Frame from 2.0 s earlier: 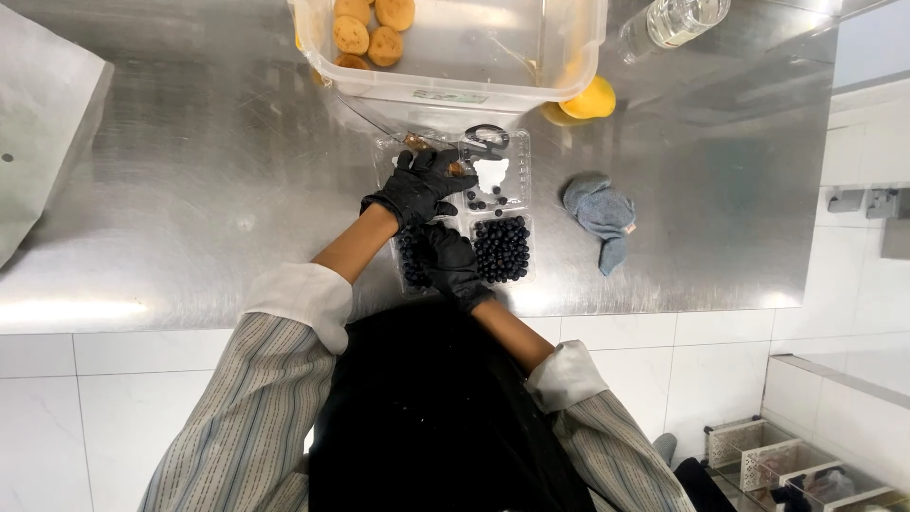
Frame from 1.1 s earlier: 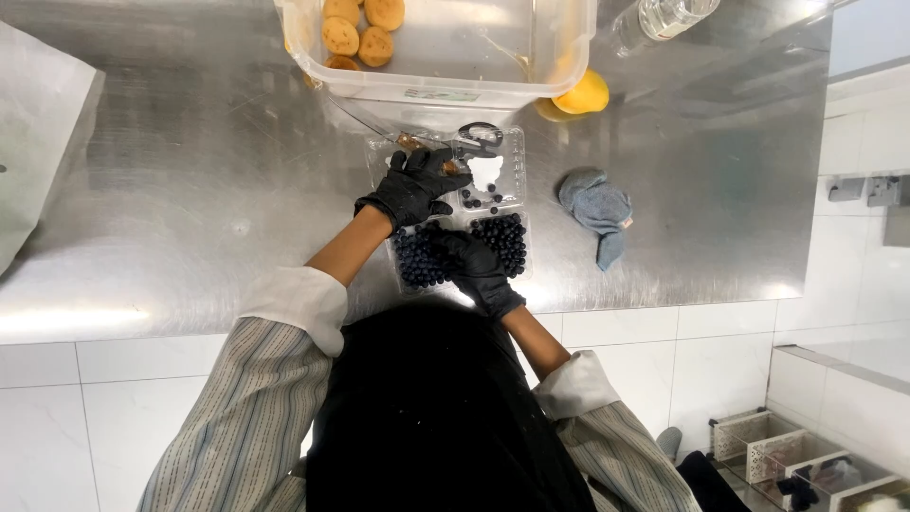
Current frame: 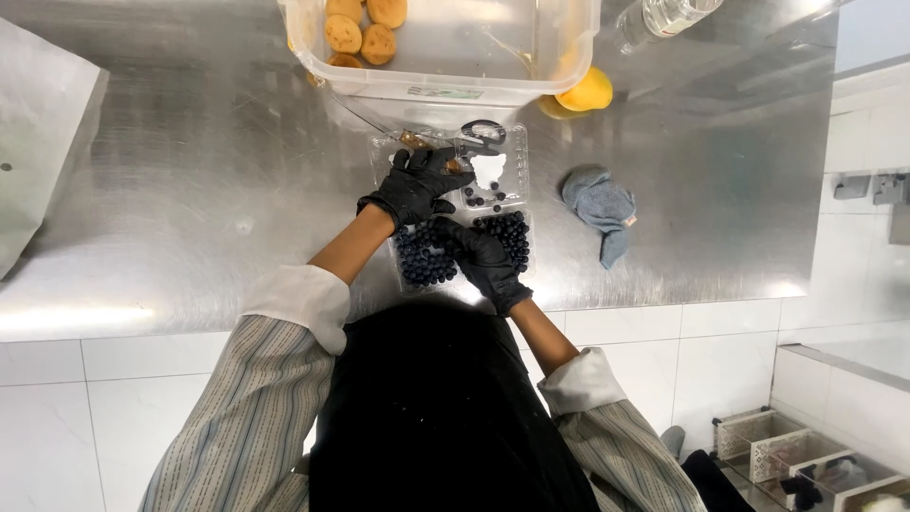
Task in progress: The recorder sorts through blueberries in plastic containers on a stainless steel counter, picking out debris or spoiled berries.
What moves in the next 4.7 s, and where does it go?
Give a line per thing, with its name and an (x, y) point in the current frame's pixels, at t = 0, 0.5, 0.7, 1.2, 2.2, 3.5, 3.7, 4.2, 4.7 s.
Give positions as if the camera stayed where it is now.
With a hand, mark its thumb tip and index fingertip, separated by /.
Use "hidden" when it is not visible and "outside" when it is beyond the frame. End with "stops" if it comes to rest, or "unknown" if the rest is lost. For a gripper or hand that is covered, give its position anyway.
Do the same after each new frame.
clear plastic clamshell of blueberries: (421, 238) (421, 238) (421, 238) (421, 238) (421, 238) (426, 244) (404, 240) (266, 212) (207, 186)
clear plastic clamshell of blueberries: (502, 228) (502, 228) (502, 228) (502, 228) (502, 228) (507, 229) (487, 218) (381, 190) (346, 162)
left hand: (449, 216)/(469, 179) (450, 215)/(471, 179) (450, 216)/(472, 180) (452, 214)/(475, 179) (457, 214)/(477, 180) (459, 208)/(479, 177) (439, 201)/(456, 167) (335, 174)/(340, 132) (319, 150)/(324, 109)
right hand: (445, 250)/(436, 230) (434, 269)/(424, 250) (433, 260)/(424, 244) (433, 279)/(424, 252) (441, 278)/(452, 267) (536, 234)/(539, 210) (515, 225)/(519, 196) (414, 193)/(417, 163) (332, 217)/(323, 199)

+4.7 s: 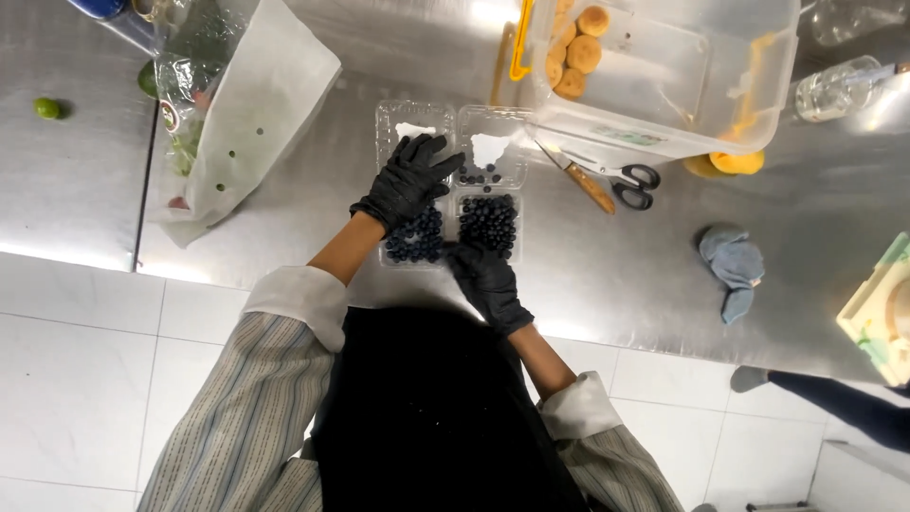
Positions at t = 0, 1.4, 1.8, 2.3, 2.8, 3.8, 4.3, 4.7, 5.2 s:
clear plastic clamshell of blueberries: (415, 228) (425, 221) (420, 224) (424, 220) (428, 220) (443, 245) (447, 241) stops
clear plastic clamshell of blueberries: (488, 212) (512, 227) (512, 227) (512, 227) (512, 227) (510, 222) (518, 217) stops
left hand: (445, 192)/(461, 157) (417, 213)/(430, 186) (412, 210)/(421, 183) (408, 218)/(417, 185) (410, 218)/(417, 188) (448, 203)/(484, 176) (454, 186)/(487, 172) stops
right hand: (454, 257)/(451, 239) (443, 251)/(437, 231) (446, 236)/(435, 223) (426, 258)/(428, 244) (452, 289)/(442, 276) (516, 189)/(512, 180) (463, 261)/(459, 242) (442, 268)/(430, 241) (448, 264)/(442, 246)

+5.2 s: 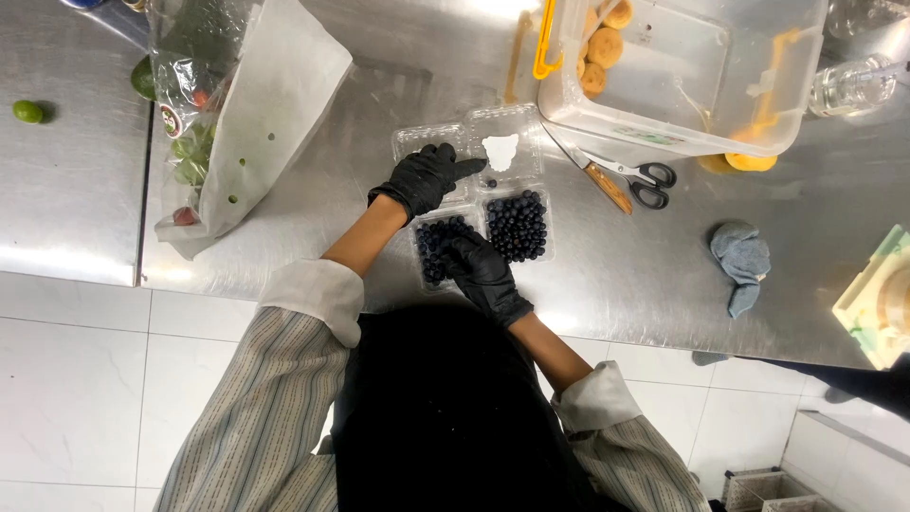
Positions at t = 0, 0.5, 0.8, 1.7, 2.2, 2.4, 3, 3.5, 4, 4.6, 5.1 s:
single blueberry: hidden hidden hidden hidden hidden (514, 166) (529, 136) stops
right hand: (441, 260)/(436, 242) (433, 267)/(426, 251) (430, 252)/(428, 234) (424, 257)/(429, 229) (473, 210)/(481, 202) (518, 179)/(522, 164) (452, 288)/(425, 268) (439, 260)/(423, 232) (459, 292)/(454, 254) (474, 283)/(464, 268) (462, 270)/(459, 241)

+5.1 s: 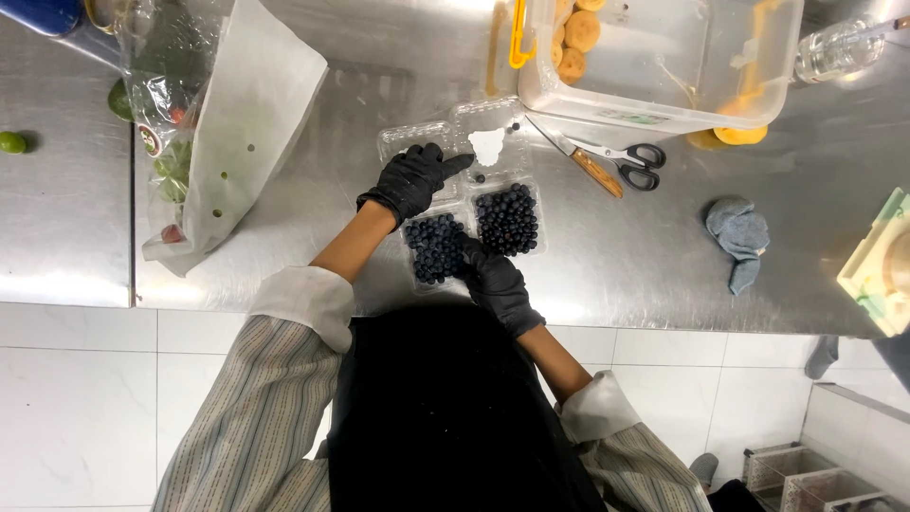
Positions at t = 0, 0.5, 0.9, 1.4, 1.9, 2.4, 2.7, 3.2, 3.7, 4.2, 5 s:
clear plastic clamshell of blueberries: (434, 235) (434, 235) (434, 235) (434, 235) (434, 235) (434, 235) (434, 235) (427, 237) (426, 239) (387, 251) (332, 266)
clear plastic clamshell of blueberries: (503, 205) (503, 205) (503, 205) (503, 205) (503, 205) (503, 205) (503, 205) (503, 205) (502, 207) (457, 218) (423, 209)
left hand: (432, 179)/(470, 156) (430, 179)/(469, 159) (427, 179)/(468, 159) (436, 179)/(472, 158) (435, 179)/(474, 160) (440, 181)/(476, 161) (438, 179)/(476, 160) (437, 174)/(481, 153) (437, 182)/(478, 154) (395, 200)/(429, 164) (352, 201)/(370, 162)
right hand: (458, 268)/(454, 239) (470, 266)/(452, 238) (448, 277)/(444, 261) (441, 273)/(440, 260) (443, 272)/(446, 255) (452, 265)/(452, 253) (458, 263)/(451, 247) (465, 254)/(459, 241) (493, 233)/(490, 212) (455, 246)/(485, 200) (420, 222)/(440, 183)

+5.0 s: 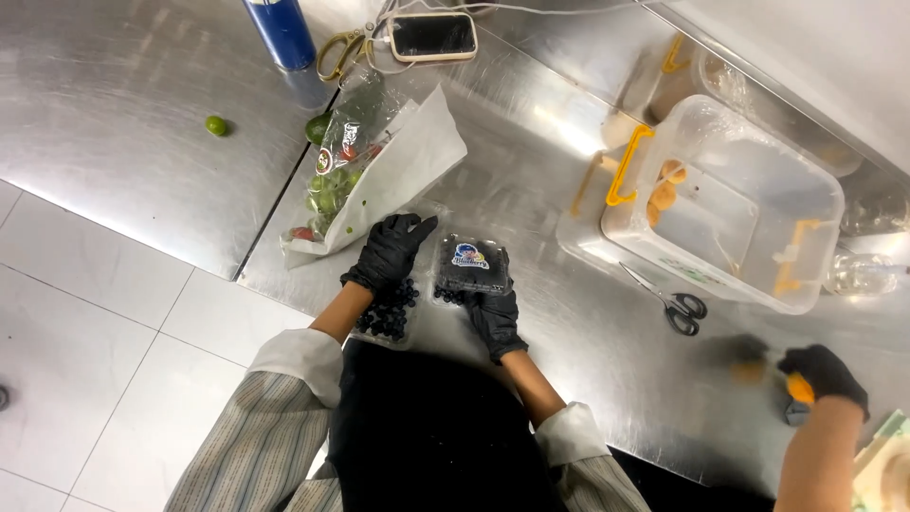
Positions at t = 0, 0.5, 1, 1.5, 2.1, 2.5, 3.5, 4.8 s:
clear plastic clamshell of blueberries: (387, 302) (383, 309) (360, 327) (326, 330) (326, 330) (337, 321) (318, 313) (327, 314)
clear plastic clamshell of blueberries: (471, 270) (465, 271) (444, 279) (435, 289) (431, 309) (425, 305) (387, 299) (390, 303)
white and clear plastic bag of fruit: (364, 171) (364, 171) (364, 171) (270, 135) (262, 113) (271, 143) stops
left hand: (407, 248)/(432, 220) (398, 269)/(404, 247) (357, 274)/(348, 235) (269, 181)/(284, 129) (241, 146)/(263, 98) (309, 340)/(348, 283) (339, 270)/(371, 246) (348, 266)/(368, 244)
right hand: (465, 280)/(488, 251) (469, 277)/(486, 247) (468, 251)/(470, 242) (467, 277)/(469, 269) (459, 279)/(458, 275) (452, 273)/(451, 266) (414, 271)/(413, 243) (397, 279)/(398, 259)

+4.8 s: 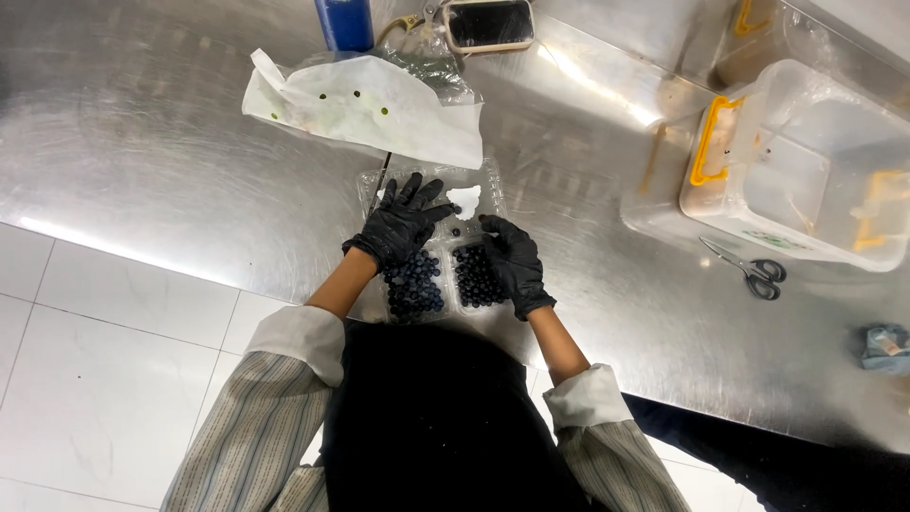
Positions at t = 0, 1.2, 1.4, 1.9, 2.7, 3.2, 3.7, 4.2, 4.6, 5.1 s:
right hand: (484, 238)/(483, 219) (497, 247)/(493, 229) (502, 225)/(504, 208) (488, 236)/(492, 223) (492, 249)/(497, 232) (487, 263)/(479, 247) (492, 252)/(491, 241) (481, 256)/(478, 245) (475, 269)/(472, 248) (495, 260)/(491, 239)

